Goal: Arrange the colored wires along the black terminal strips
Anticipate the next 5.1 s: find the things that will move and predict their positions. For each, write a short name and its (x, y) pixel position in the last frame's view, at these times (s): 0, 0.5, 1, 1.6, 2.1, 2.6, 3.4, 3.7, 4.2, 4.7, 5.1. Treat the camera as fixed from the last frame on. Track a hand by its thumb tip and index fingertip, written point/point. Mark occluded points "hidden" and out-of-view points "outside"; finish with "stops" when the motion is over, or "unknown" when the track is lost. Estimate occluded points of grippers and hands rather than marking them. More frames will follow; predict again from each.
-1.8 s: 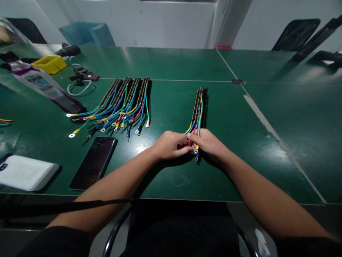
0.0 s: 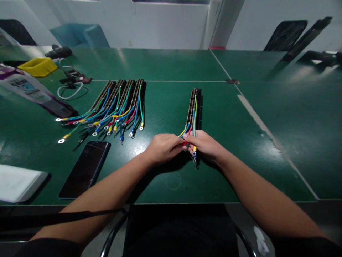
left hand: (185, 148)/(183, 146) (188, 148)/(184, 147) (188, 147)/(185, 146) (187, 146)/(185, 145) (187, 143)/(184, 145) (185, 138)/(182, 143) (184, 147)/(181, 147) (185, 149)/(183, 147) (186, 151)/(183, 147) (185, 147)/(183, 149) (186, 147)/(184, 148)

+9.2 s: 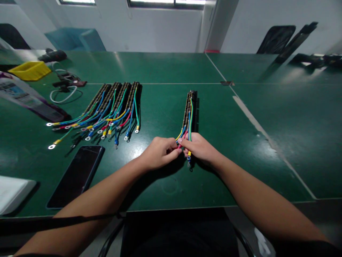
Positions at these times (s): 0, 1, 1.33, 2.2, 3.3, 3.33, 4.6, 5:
left hand: (181, 150)/(174, 154) (181, 149)/(174, 155) (182, 154)/(175, 153) (183, 152)/(180, 150) stops

